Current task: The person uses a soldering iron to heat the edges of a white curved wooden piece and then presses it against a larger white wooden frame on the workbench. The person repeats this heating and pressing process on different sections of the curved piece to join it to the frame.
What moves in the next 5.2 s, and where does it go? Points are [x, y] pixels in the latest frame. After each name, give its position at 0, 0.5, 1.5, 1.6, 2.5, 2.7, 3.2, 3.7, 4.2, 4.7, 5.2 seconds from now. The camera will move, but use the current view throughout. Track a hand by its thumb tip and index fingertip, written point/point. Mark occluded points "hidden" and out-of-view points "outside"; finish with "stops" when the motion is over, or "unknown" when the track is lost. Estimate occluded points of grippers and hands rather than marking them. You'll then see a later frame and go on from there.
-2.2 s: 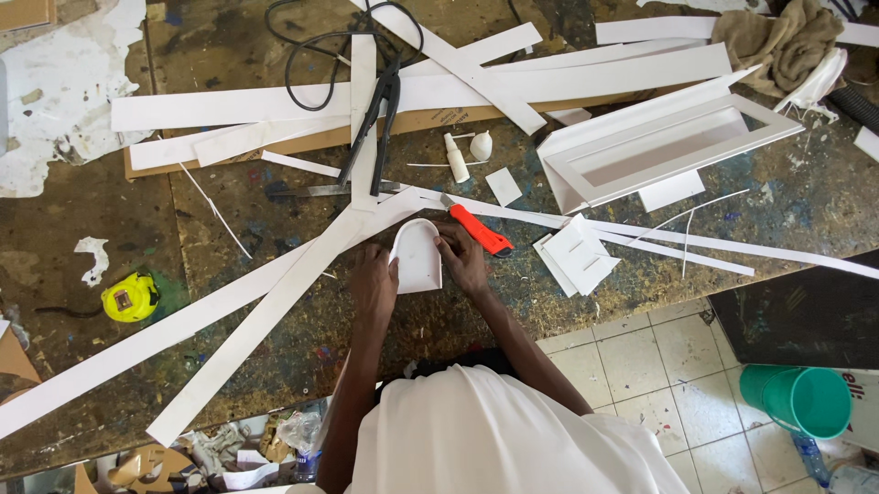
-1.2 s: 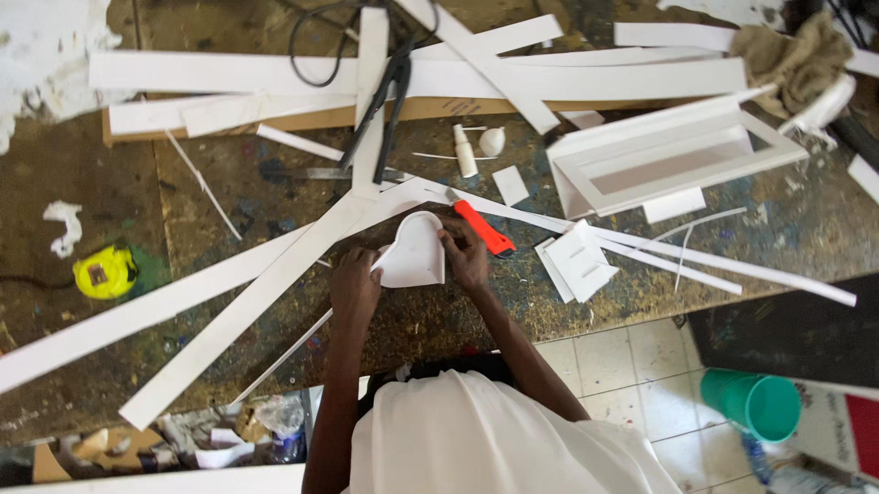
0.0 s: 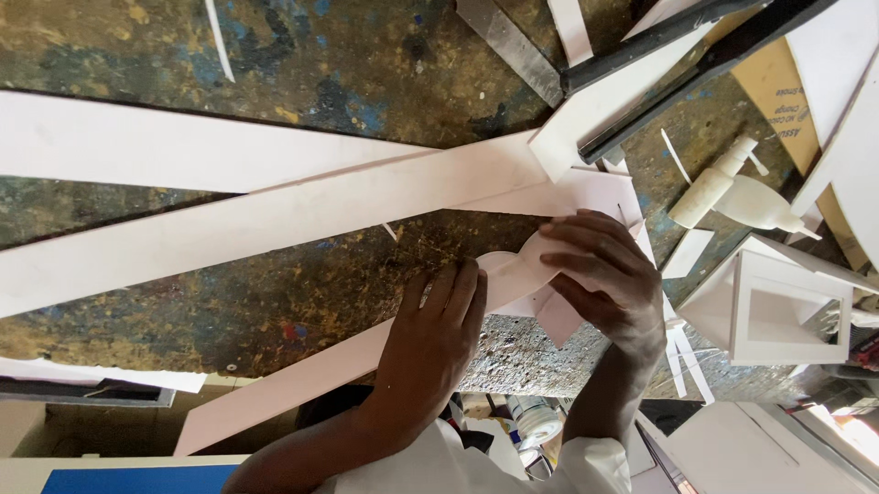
left hand: [464, 309]/[479, 271] [477, 306]/[486, 268] [495, 295]/[489, 264] [497, 295]/[489, 266] [515, 274]/[507, 256] [513, 273]/[505, 256] [514, 289]/[505, 273] [504, 273]/[505, 266] [508, 277]/[514, 262] [516, 280]/[513, 265] [518, 279]/[516, 264]
right hand: [545, 274]/[546, 257] [593, 258]/[586, 246] [598, 261]/[594, 263] [599, 259]/[594, 262] [549, 265]/[537, 261] [547, 272]/[541, 262] [545, 254]/[538, 242] [554, 251]/[540, 242] [583, 284]/[592, 283] [585, 279]/[590, 285] [579, 276]/[589, 282]

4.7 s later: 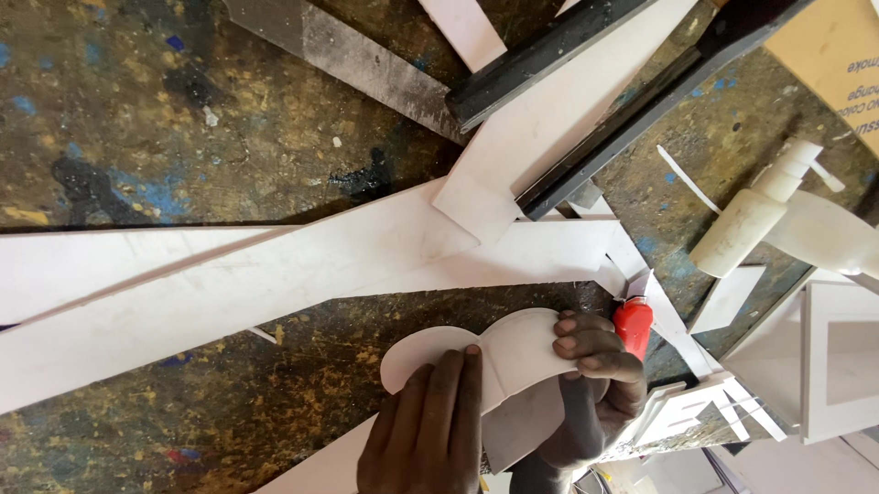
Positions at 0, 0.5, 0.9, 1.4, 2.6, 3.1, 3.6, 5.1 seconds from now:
white heart-shaped piece with long curved side strip: [503, 370] [503, 369] [499, 370] [497, 371] [532, 455] [532, 455] [532, 455] [523, 455]
black corded flat iron: [611, 71] [611, 71] [611, 71] [611, 71] [611, 71] [611, 71] [611, 71] outside
left hand: [470, 381]/[471, 352] [476, 375]/[475, 351] [468, 379]/[468, 351] [410, 391]/[449, 355] unknown
right hand: [573, 365]/[581, 373] [563, 363]/[577, 373] [588, 369]/[579, 369] [609, 388]/[608, 378] unknown

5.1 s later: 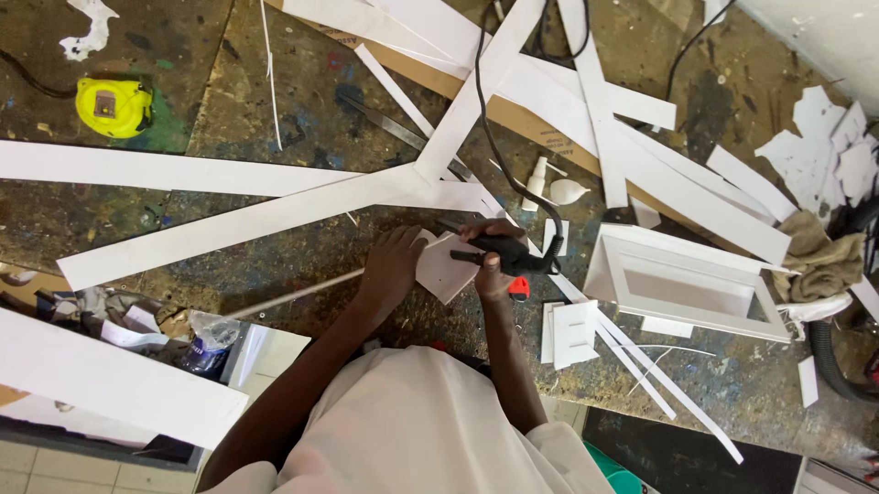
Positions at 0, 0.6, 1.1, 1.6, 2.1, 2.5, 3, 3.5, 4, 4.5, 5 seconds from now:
white heart-shaped piece with long curved side strip: [445, 266] [443, 275] [443, 280] [444, 281] [442, 282] [441, 285] [443, 284] [451, 289] stops
black corded flat iron: [500, 251] [483, 244] [478, 239] [473, 238] [465, 234] [462, 236] [467, 236] [480, 233] stops
left hand: [418, 253]/[425, 242] [419, 247]/[431, 235] [437, 249]/[440, 237] [446, 246]/[439, 242] [445, 246]/[443, 235] [443, 245]/[442, 236] [449, 254]/[443, 236] [459, 245]/[447, 239] [447, 246]/[443, 234] [454, 238]/[447, 243] [451, 238]/[443, 239]
right hand: [493, 255]/[488, 229] [479, 247]/[472, 220] [470, 242]/[465, 213] [464, 239]/[460, 211] [460, 239]/[458, 208] [458, 237]/[457, 208] [459, 238]/[457, 207] [457, 245]/[457, 209] [449, 237]/[449, 229] stops

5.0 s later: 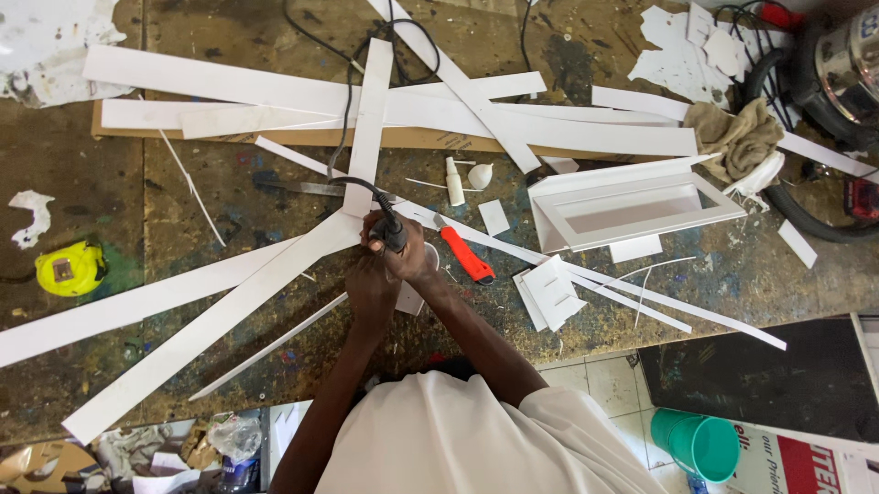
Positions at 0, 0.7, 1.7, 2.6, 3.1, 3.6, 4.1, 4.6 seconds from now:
white heart-shaped piece with long curved side strip: [411, 292] [403, 274] [403, 274] [408, 269] [404, 256] [402, 249] [398, 248] [388, 243]
black corded flat iron: [387, 231] [436, 124] [423, 158] stops
left hand: [393, 258]/[387, 261] [373, 289]/[358, 267] [369, 285]/[367, 278] [374, 281]/[374, 277] [376, 290]/[374, 266] [380, 274]/[380, 268] [379, 264]/[378, 265] [376, 254]/[378, 258]
right hand: [364, 244]/[367, 238] [452, 83]/[444, 99] [429, 263]/[434, 246] [438, 255]/[434, 234] [419, 227]/[411, 219] [420, 221]/[416, 233] [412, 240]/[411, 230] [394, 228]/[392, 233]

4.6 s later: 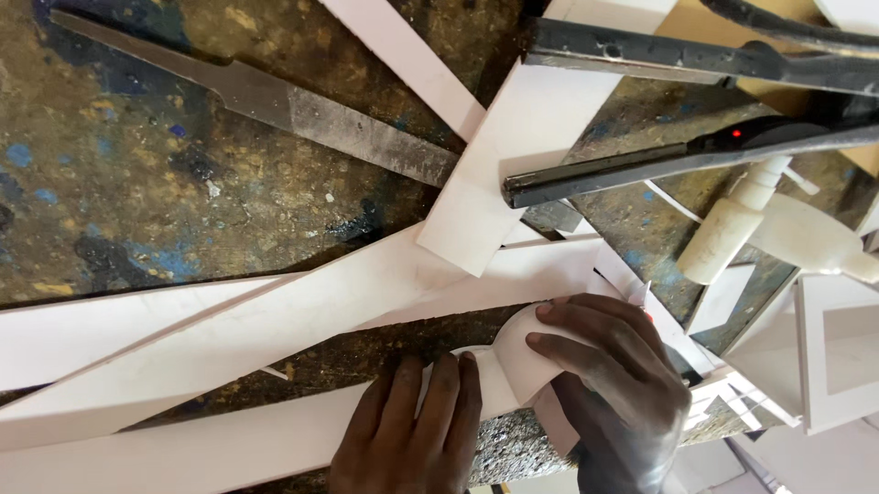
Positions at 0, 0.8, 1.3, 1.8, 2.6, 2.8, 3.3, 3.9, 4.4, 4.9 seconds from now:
left hand: [474, 389]/[466, 363] [465, 383]/[470, 354] [476, 393]/[471, 354] [485, 389]/[470, 359] [499, 387]/[475, 357] [494, 393]/[475, 357] [493, 391]/[471, 358] [489, 377]/[474, 347] [487, 379]/[469, 345] [487, 374]/[477, 342]
right hand: [551, 343]/[533, 340] [575, 368]/[611, 312] [611, 393]/[614, 352] [615, 394]/[608, 339] [613, 393]/[608, 346] [613, 393]/[608, 348] [609, 389]/[602, 354] stops

